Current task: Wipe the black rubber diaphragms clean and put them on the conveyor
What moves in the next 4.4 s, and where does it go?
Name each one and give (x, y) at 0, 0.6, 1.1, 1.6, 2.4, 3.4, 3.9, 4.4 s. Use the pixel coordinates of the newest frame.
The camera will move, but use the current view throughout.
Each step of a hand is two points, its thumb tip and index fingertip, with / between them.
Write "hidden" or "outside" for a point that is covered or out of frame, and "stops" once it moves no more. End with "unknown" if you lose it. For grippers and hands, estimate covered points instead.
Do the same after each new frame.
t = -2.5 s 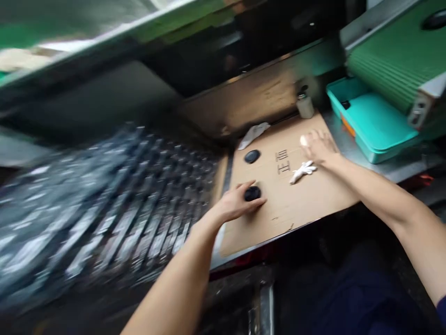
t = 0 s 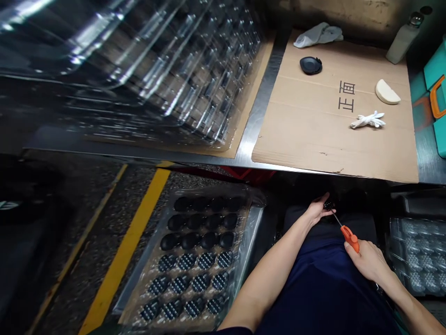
black rubber diaphragm: (329, 205) (329, 214) (345, 218) (340, 219) (323, 217) (171, 256) (199, 254) (222, 252)
orange air blow gun: (350, 237) (387, 239) outside hidden hidden hidden hidden hidden
left hand: (329, 192)/(330, 196) (336, 206)/(332, 203) (355, 227)/(346, 207) (353, 229)/(344, 205) (328, 227)/(318, 205) (184, 248)/(163, 253) (210, 249)/(189, 251) (232, 248)/(206, 249)
right hand: (347, 242)/(352, 256) (379, 239)/(376, 253) outside (413, 191)/(416, 190) (333, 204)/(333, 202) (332, 205)/(334, 208) (331, 206)/(333, 205) (328, 205)/(328, 205)

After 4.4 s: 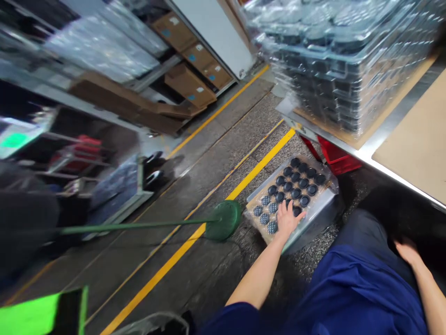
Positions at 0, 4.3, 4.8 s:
right hand: (390, 235)/(389, 235) outside outside

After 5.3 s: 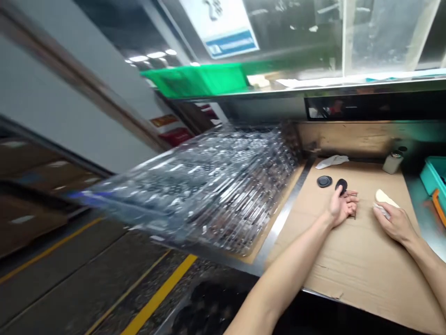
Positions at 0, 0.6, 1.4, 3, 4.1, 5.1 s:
black rubber diaphragm: (341, 186) (345, 194) (348, 200) (358, 208) (360, 215) (361, 218)
crumpled white cloth: (382, 210) (380, 214) (382, 212) hidden (368, 210) (370, 212)
left hand: (345, 188)/(358, 195) (349, 202)/(347, 183) (340, 192)/(362, 201) (355, 191)/(367, 206) (357, 194)/(367, 220) (358, 195)/(367, 224)

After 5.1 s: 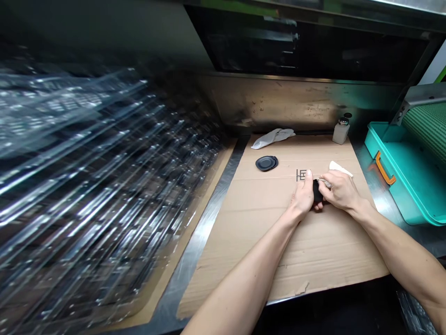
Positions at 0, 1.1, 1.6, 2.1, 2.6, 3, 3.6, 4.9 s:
black rubber diaphragm: (317, 192) (301, 179) (312, 185) (314, 189) (315, 189) (297, 178) stops
crumpled white cloth: (325, 183) (337, 171) (326, 178) (323, 181) (322, 180) (338, 169) (339, 168) (339, 189)
left hand: (311, 167)/(324, 196) (292, 172)/(314, 174) (300, 168)/(321, 180) (306, 168)/(324, 188) (308, 168)/(323, 191) (287, 172)/(309, 173) (286, 167)/(311, 169) (285, 164)/(308, 169)
right hand: (320, 181)/(319, 185) (330, 170)/(328, 172) (315, 176)/(313, 177) (317, 180)/(316, 183) (318, 181)/(317, 185) (333, 168)/(329, 169) (331, 166)/(333, 168) (332, 175)/(336, 182)

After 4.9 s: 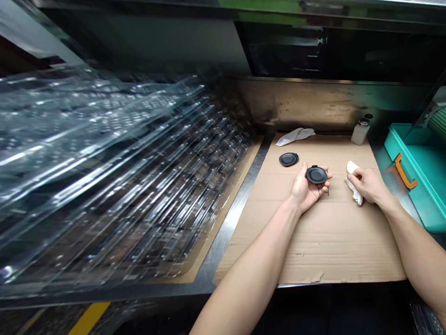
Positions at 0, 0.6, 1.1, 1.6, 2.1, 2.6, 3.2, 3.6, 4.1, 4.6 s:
black rubber diaphragm: (316, 175) (318, 174) (324, 177) (327, 180) (325, 178) (324, 179) (326, 178) (322, 174) stops
crumpled white cloth: (355, 191) (359, 190) (334, 182) (337, 182) (349, 187) (330, 173) (331, 177) (368, 208) stops
cream half-round sponge: (353, 167) (353, 167) (353, 167) (353, 167) (353, 167) (353, 167) (353, 167) (355, 169) (323, 175) (333, 171)
left hand: (306, 162)/(327, 168) (309, 165)/(328, 166) (317, 166)/(334, 164) (321, 168)/(339, 169) (317, 166)/(334, 170) (318, 167)/(334, 169) (318, 168)/(334, 168) (313, 164)/(327, 167) (316, 168)/(327, 166) (318, 166)/(331, 163)
right hand: (349, 175)/(352, 183) (351, 170)/(355, 170) (328, 181)/(322, 182) (328, 183)/(320, 185) (341, 173)/(341, 184) (333, 179)/(329, 177) (329, 185)/(326, 187) (353, 174)/(353, 166) (324, 184)/(318, 176) (330, 178)/(332, 163)

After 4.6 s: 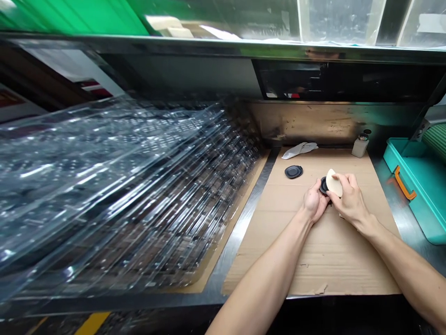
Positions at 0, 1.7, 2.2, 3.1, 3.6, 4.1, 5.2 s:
black rubber diaphragm: (293, 171) (293, 171) (300, 170) (324, 188) (325, 188) (325, 189) hidden
cream half-round sponge: (334, 183) (359, 177) (362, 177) (334, 185) (335, 182) (357, 174) (371, 180)
left hand: (320, 178)/(332, 175) (321, 176)/(328, 182) (307, 175)/(302, 153) (317, 176)/(330, 175) (318, 179)/(328, 179) (317, 176)/(327, 179) (328, 171)/(324, 174)
right hand: (331, 190)/(333, 175) (358, 178)/(358, 170) (355, 180)/(355, 173) (330, 190)/(332, 178) (329, 191)/(330, 180) (352, 177)/(354, 168) (355, 181)/(355, 176)

